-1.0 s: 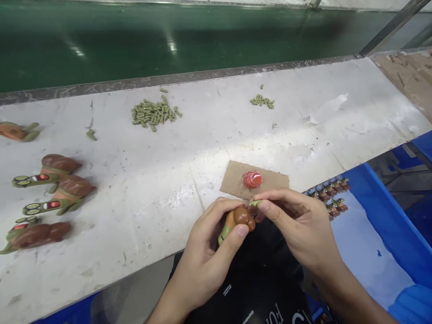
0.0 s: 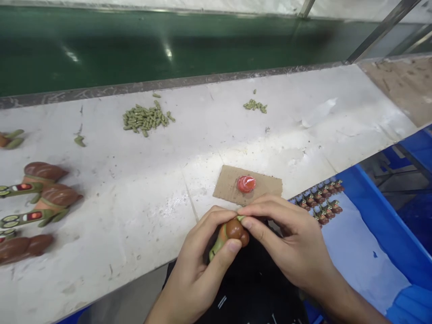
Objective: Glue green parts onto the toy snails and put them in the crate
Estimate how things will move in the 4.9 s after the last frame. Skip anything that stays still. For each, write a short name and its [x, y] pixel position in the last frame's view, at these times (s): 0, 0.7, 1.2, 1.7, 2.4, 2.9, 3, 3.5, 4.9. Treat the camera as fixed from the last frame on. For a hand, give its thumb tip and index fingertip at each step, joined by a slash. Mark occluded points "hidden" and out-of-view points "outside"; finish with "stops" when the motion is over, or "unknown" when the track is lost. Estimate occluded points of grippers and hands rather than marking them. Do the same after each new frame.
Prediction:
green toy snail with brown shell: [232, 236] [226, 230] [225, 231] [219, 228] [233, 231] [224, 221] [224, 218] [227, 219] [234, 226]
small green plastic part: [240, 218] [236, 211] [236, 212] [218, 201] [230, 205] [218, 203] [220, 201] [223, 201] [235, 209]
small green plastic part: hidden hidden [260, 115] [273, 187] [260, 219] [261, 180] [258, 178] [259, 183] [245, 211]
left hand: [237, 229]/[245, 222] [231, 221]/[235, 224] [230, 223]/[234, 224] [247, 222]/[236, 219] [260, 218]/[250, 221] [233, 220]/[235, 218] [234, 218]/[235, 215] [238, 219]/[238, 213] [246, 228]/[247, 219]
right hand: [244, 216]/[234, 215] [262, 112]/[259, 110] [260, 119]/[256, 120] [270, 171]/[275, 174] [261, 214]/[263, 217] [265, 180]/[260, 181] [263, 178]/[256, 180] [263, 180]/[257, 184] [247, 209]/[243, 214]

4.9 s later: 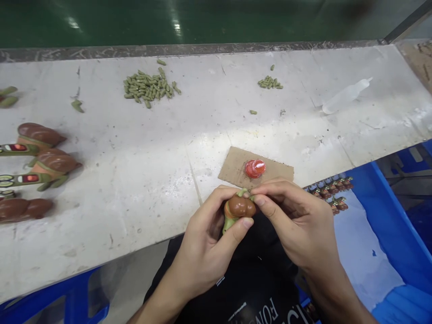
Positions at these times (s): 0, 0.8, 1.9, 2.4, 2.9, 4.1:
green toy snail with brown shell: [238, 211] [268, 240] [340, 196] hidden hidden [364, 200]
green toy snail with brown shell: [49, 168] [49, 168] [49, 168] [49, 168] [70, 171] [229, 266]
left hand: [250, 214]/[253, 204] [274, 239]/[273, 220] [263, 212]/[261, 200] [158, 245]/[176, 239] [84, 171]/[86, 168] [252, 259]/[261, 276]
right hand: [254, 194]/[249, 198] [288, 251]/[265, 232] [347, 187]/[352, 188] [255, 140]/[256, 137] [237, 110]/[229, 103] [249, 258]/[243, 274]

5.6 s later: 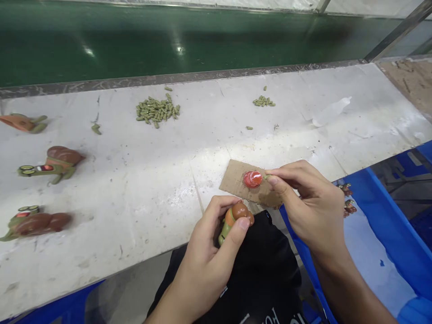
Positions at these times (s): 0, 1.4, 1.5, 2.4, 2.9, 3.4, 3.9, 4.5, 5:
green toy snail with brown shell: [235, 221] [232, 227] [235, 224] [217, 218] [220, 218] [231, 219] [231, 214] [235, 218] [247, 228]
small green plastic part: [267, 177] [242, 213] [244, 208] [224, 192] [226, 195] [236, 197] [233, 197] [238, 203] [240, 217]
small green plastic part: hidden hidden hidden [255, 202] [248, 216] [259, 178] [263, 183] [248, 207] [252, 216]
left hand: [244, 213]/[248, 209] [244, 227]/[248, 215] [237, 219]/[242, 212] [242, 213]/[227, 202] [245, 212]/[232, 205] [247, 216]/[245, 213] [245, 214]/[243, 209] [249, 220]/[247, 211] [255, 234]/[250, 224]
right hand: [269, 177]/[262, 178] [244, 218]/[236, 217] [252, 196]/[247, 178] [258, 199]/[255, 203] [248, 215]/[247, 216] [265, 177]/[257, 181] [264, 182]/[260, 185] [250, 204]/[247, 207] [252, 219]/[250, 221]

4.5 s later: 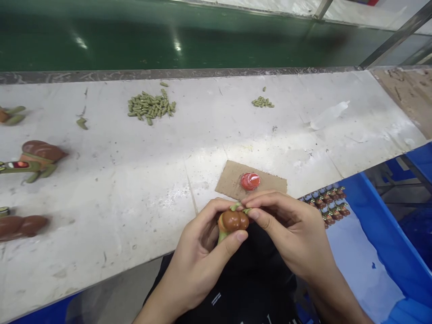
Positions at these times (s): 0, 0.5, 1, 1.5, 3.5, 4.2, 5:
green toy snail with brown shell: [232, 223] [220, 233] [260, 262] [353, 211] hidden hidden hidden
green toy snail with brown shell: [22, 227] hidden hidden hidden [26, 228] [148, 225] [169, 231]
small green plastic part: [235, 207] [237, 221] hidden hidden hidden hidden hidden
small green plastic part: [246, 211] [250, 221] hidden hidden hidden hidden hidden
left hand: [246, 225]/[244, 215] [253, 240]/[247, 229] [299, 265]/[295, 259] [297, 238]/[284, 228] [13, 244]/[24, 215] [158, 235]/[164, 205] [170, 230]/[184, 205]
right hand: [248, 208]/[245, 212] [249, 224]/[247, 227] [292, 273]/[278, 258] [357, 201]/[364, 200] [228, 145]/[220, 136] [184, 130]/[174, 128] [168, 128]/[166, 135]

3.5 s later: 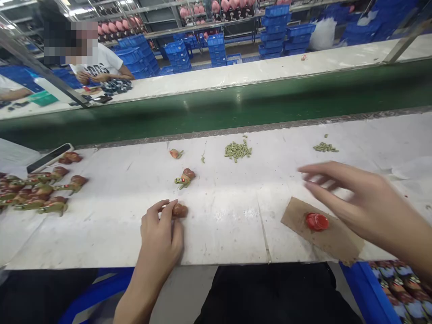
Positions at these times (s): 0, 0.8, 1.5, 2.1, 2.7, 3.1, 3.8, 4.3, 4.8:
green toy snail with brown shell: [175, 211] [237, 230] [261, 239] [294, 246] [300, 237] [307, 238] [314, 244] [315, 248] [317, 250]
small green plastic part: hidden hidden [248, 159] [316, 237] [332, 213] [325, 216] [328, 233] [324, 237] [317, 241]
left hand: [175, 217]/[179, 203] [253, 236]/[249, 217] [268, 234]/[266, 221] [313, 238]/[317, 252] [292, 235]/[297, 240] [308, 240]/[312, 239] [316, 252]/[324, 244] [318, 257]/[326, 245] [318, 261]/[328, 247]
right hand: [302, 182]/[294, 174] [258, 164]/[250, 162] [249, 163]/[248, 167] [314, 236]/[316, 236] [341, 215]/[328, 216] [336, 216]/[323, 217] [328, 230]/[326, 230] [322, 233]/[322, 234] [319, 238]/[311, 235]

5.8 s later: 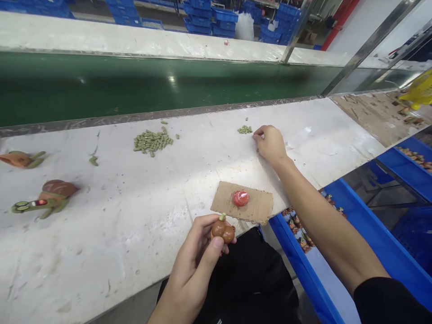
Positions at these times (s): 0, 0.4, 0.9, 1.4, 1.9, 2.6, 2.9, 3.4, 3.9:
green toy snail with brown shell: [222, 232] [212, 237] [219, 240] [225, 234] [229, 230] [234, 233] [235, 238] [278, 282] [331, 268]
small green plastic part: [223, 217] [211, 215] [216, 220] [221, 216] [225, 215] [235, 220] [238, 226] hidden hidden
small green plastic part: [254, 136] [249, 215] [246, 231] [247, 198] [250, 206] [243, 221] [244, 225] hidden hidden
left hand: [218, 228]/[222, 224] [234, 228]/[224, 228] [239, 227]/[229, 232] [232, 232]/[236, 232] [239, 233]/[239, 226] [241, 236]/[246, 226] [240, 240]/[247, 232] [292, 286]/[293, 275] [297, 265]/[283, 261]
right hand: [257, 136]/[251, 137] [251, 214]/[247, 215] [245, 229]/[244, 229] [254, 196]/[245, 201] [252, 203]/[249, 204] [245, 220]/[241, 221] [244, 225]/[240, 228] [292, 303]/[264, 273] [319, 262]/[318, 260]

